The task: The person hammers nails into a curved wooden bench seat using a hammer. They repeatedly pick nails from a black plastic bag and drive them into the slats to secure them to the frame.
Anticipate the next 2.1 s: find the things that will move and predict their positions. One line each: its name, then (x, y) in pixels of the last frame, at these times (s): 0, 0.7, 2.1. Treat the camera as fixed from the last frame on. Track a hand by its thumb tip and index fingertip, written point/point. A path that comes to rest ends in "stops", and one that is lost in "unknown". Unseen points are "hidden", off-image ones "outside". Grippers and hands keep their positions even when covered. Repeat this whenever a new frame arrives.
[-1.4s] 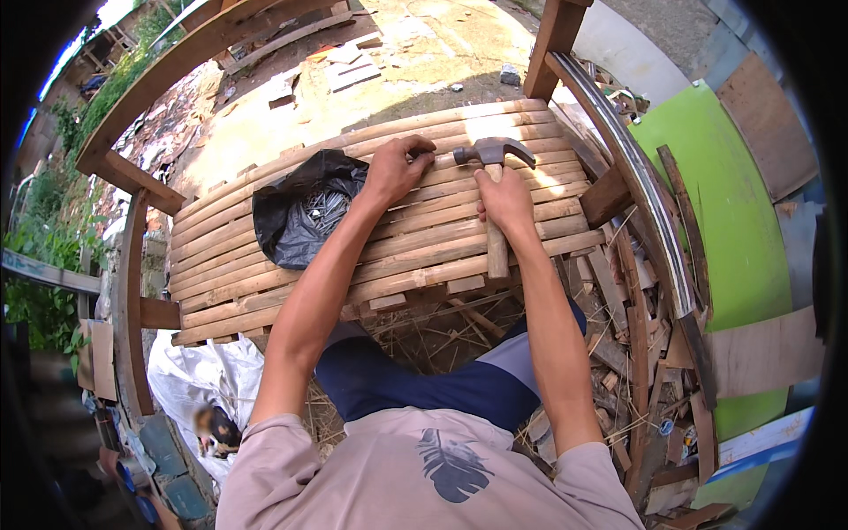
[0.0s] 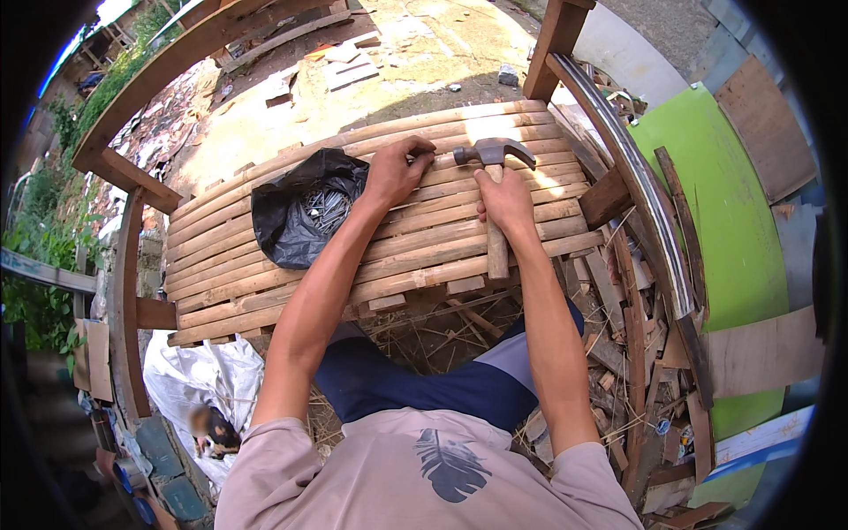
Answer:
claw hammer with wooden handle: (496, 189) (491, 167) (473, 157)
left hand: (432, 156)/(431, 148) (433, 157)/(417, 144) (439, 156)/(417, 156)
right hand: (478, 171)/(485, 192) (469, 155)/(482, 154) (459, 153)/(474, 141)

